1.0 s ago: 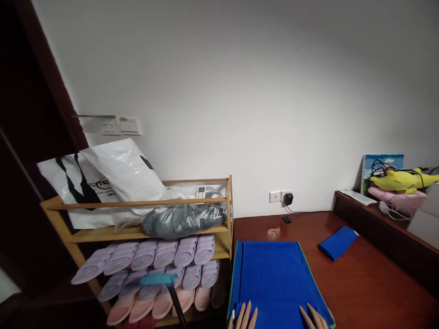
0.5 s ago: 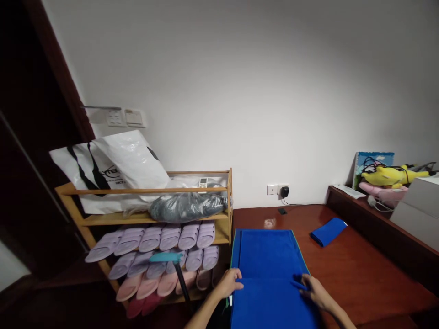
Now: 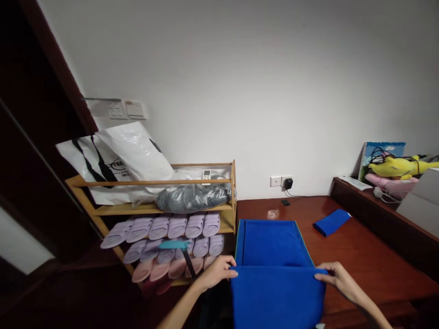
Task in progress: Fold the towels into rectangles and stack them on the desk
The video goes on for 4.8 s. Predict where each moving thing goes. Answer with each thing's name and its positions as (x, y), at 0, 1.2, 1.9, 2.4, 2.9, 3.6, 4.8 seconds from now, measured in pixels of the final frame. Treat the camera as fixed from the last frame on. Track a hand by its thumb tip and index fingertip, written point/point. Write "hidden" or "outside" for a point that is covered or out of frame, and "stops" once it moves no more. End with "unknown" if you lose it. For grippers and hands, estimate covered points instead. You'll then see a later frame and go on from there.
blue towel: (277, 297) (279, 258) (270, 246) (271, 244) (274, 243) (270, 230) (267, 217)
left hand: (240, 274)/(235, 270) (249, 205)/(248, 205) (258, 221)/(260, 212) (258, 224)/(256, 215) (267, 275)/(269, 255) (270, 263)/(270, 246) (261, 245)/(261, 232)
right hand: (316, 276)/(316, 280) (307, 211)/(307, 213) (276, 223)/(274, 216) (285, 228)/(290, 222) unknown

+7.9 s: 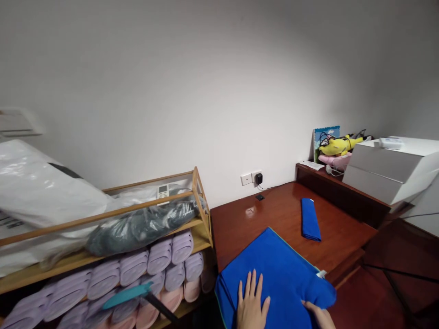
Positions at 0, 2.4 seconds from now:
left hand: (267, 298)/(264, 275) (244, 299)/(245, 279)

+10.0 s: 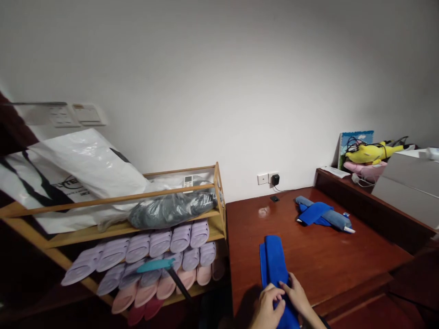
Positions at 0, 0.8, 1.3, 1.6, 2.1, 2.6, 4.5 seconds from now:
blue towel with white tag: (276, 274) (284, 284) (285, 281) (285, 282) (289, 281) (282, 281) (295, 272)
left hand: (279, 301)/(284, 291) (268, 306)/(266, 281) (280, 294)/(280, 273) (281, 296)/(273, 271) (266, 302)/(264, 276) (265, 283)/(262, 263) (256, 280)/(254, 260)
right hand: (281, 278)/(281, 272) (311, 275)/(305, 260) (268, 281)/(266, 266) (288, 278)/(285, 262) (322, 264)/(318, 254) (268, 279)/(267, 261) unknown

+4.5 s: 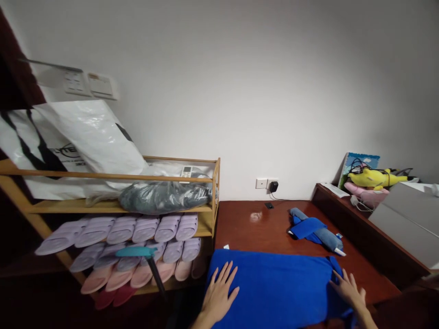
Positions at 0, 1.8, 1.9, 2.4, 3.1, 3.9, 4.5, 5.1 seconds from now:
blue towel with white tag: (278, 288) (284, 278) (285, 281) (283, 291) (281, 284) (275, 280) (279, 271) (280, 274)

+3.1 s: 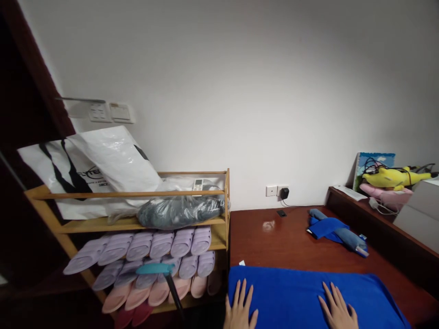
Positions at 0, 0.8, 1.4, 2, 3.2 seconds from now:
blue towel with white tag: (305, 300) (298, 295) (301, 285) stops
right hand: (323, 303)/(319, 288) (302, 288)/(305, 272) (338, 291)/(331, 272) (331, 273)/(333, 261) (327, 280)/(328, 267)

